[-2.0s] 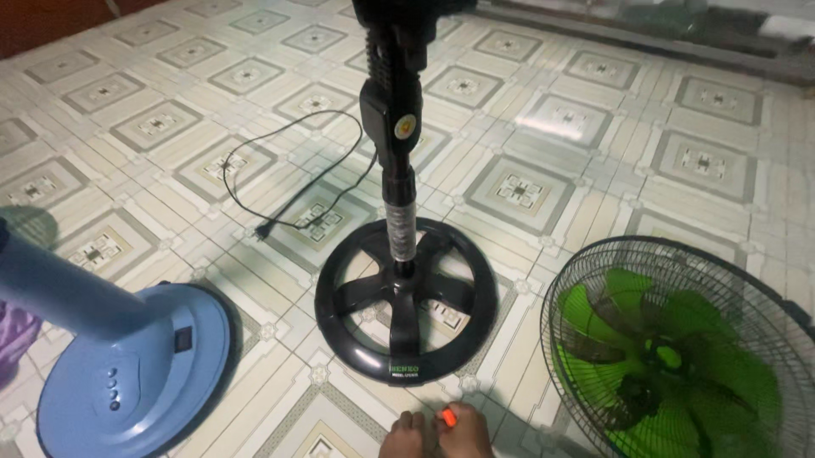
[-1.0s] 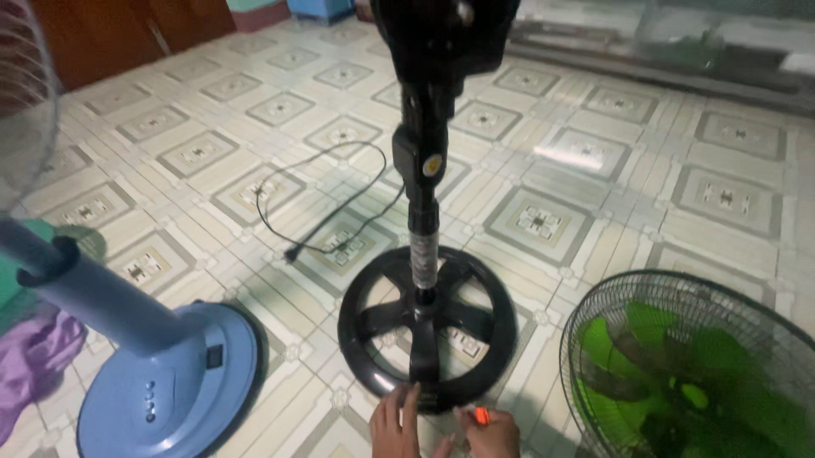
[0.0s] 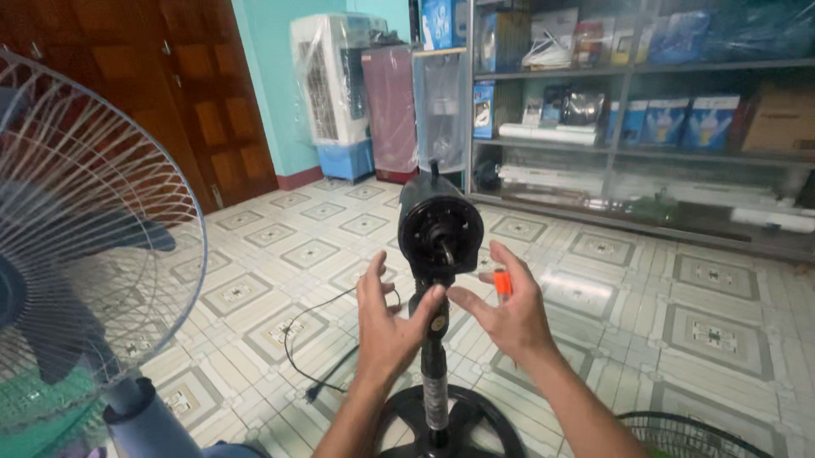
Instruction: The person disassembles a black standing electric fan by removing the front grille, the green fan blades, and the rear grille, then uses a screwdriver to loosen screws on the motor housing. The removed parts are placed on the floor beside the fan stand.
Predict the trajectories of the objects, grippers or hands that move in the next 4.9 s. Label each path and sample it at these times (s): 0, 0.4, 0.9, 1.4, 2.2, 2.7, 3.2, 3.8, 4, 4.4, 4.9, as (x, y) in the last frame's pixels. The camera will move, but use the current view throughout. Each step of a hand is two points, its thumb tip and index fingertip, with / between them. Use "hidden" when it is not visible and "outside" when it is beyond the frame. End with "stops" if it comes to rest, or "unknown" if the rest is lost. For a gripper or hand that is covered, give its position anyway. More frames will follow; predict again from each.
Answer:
orange screwdriver: (504, 293) (500, 254) (491, 247) (487, 255) (495, 257) (522, 307) (606, 395) outside outside outside outside
round black motor cover: (441, 235) (444, 236) (444, 237) (445, 239) (438, 245) (452, 293) (527, 365) outside outside outside outside
left hand: (440, 291)/(379, 252) (454, 253)/(398, 211) (457, 266)/(403, 206) (455, 262)/(408, 208) (452, 264)/(398, 211) (457, 309)/(402, 254) (542, 394)/(473, 311) outside/(634, 427) outside outside outside
right hand: (451, 294)/(493, 245) (449, 273)/(483, 210) (453, 279)/(479, 212) (450, 271)/(476, 219) (466, 244)/(471, 210) (481, 291)/(484, 250) (565, 362)/(555, 331) outside outside outside outside

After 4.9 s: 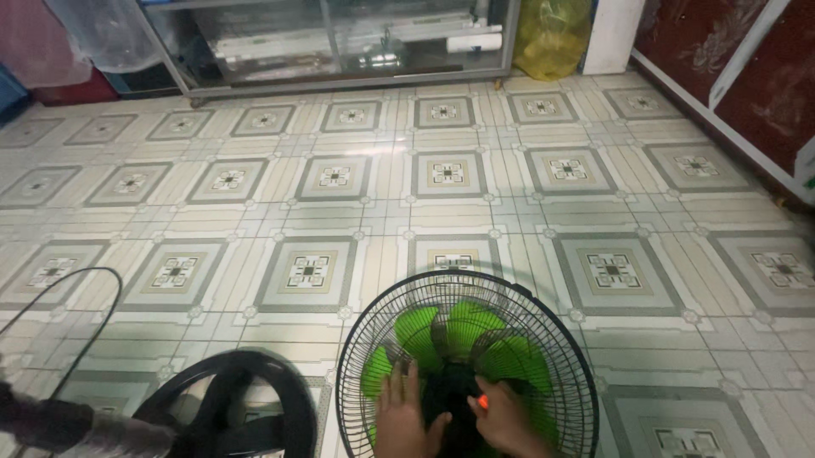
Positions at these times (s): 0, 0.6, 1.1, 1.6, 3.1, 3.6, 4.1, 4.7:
orange screwdriver: (483, 402) (383, 372) (259, 428) outside outside outside outside outside
black standing fan: (57, 424) (57, 424) (57, 424) (57, 424) (47, 363) (101, 337) (60, 366) (42, 374)
left hand: (447, 417)/(409, 356) (312, 369)/(235, 310) outside/(17, 413) outside outside (46, 347)/outside outside outside
right hand: (472, 403)/(481, 379) (360, 369)/(364, 314) (228, 431)/(235, 356) outside/(24, 447) outside outside outside outside

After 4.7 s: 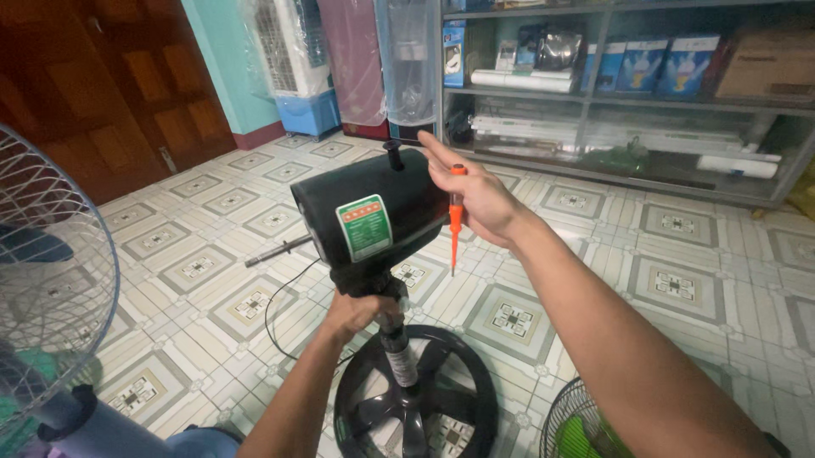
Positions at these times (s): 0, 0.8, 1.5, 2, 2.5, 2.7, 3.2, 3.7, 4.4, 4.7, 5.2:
orange screwdriver: (456, 216) (442, 268) (448, 282) (460, 218) (425, 230) (427, 237) (407, 242) (405, 248) (448, 168) (433, 155) (409, 139)
black standing fan: (386, 309) (392, 321) (392, 326) (397, 315) (392, 314) stops
left hand: (392, 309)/(390, 290) (399, 302)/(406, 270) (399, 310)/(409, 281) (325, 243)/(319, 243) (408, 170)/(374, 175) (410, 169)/(376, 186) (393, 169)/(385, 174) (396, 163)/(375, 174) (407, 182)/(383, 181) (403, 178)/(383, 183) (386, 172)/(397, 159)
right hand: (432, 170)/(423, 138) (415, 242)/(444, 195) (419, 262)/(431, 215) (430, 203)/(432, 181) (401, 213)/(408, 188) (384, 236)/(408, 192) (357, 264)/(406, 181) (347, 261)/(405, 187) (474, 93)/(456, 164) (406, 96)/(435, 153) (363, 103)/(407, 138)

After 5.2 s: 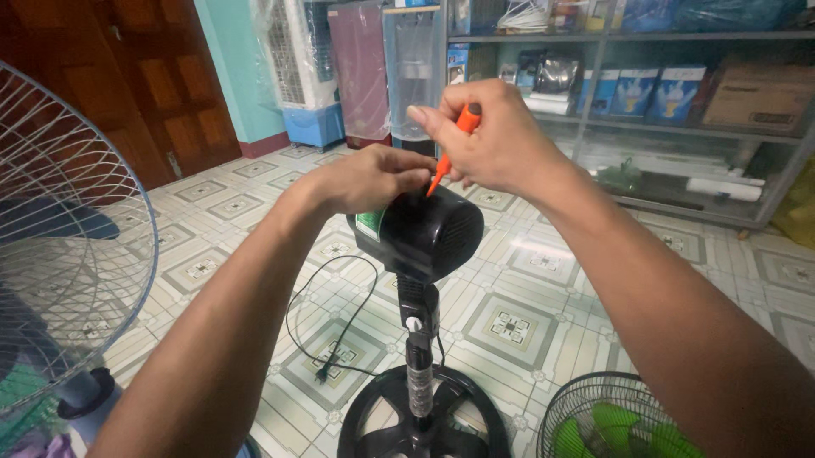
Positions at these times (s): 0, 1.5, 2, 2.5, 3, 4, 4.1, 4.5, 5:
orange screwdriver: (452, 146) (438, 260) (485, 165) (425, 143) (482, 207) (445, 144) (446, 145) (433, 144) (475, 192)
left hand: (420, 178)/(428, 167) (423, 173)/(423, 176) (424, 173)/(433, 180) (432, 175)/(436, 185) (427, 174)/(431, 180) (429, 175)/(434, 179) (430, 178)/(436, 178) (427, 175)/(436, 179) (424, 171)/(424, 175)
right hand: (415, 114)/(450, 145) (425, 260)/(447, 273) (462, 153)/(490, 161) (422, 131)/(437, 123) (471, 174)/(498, 197) (433, 134)/(459, 131) (437, 133)/(466, 130) (425, 134)/(453, 120) (457, 164)/(490, 183)

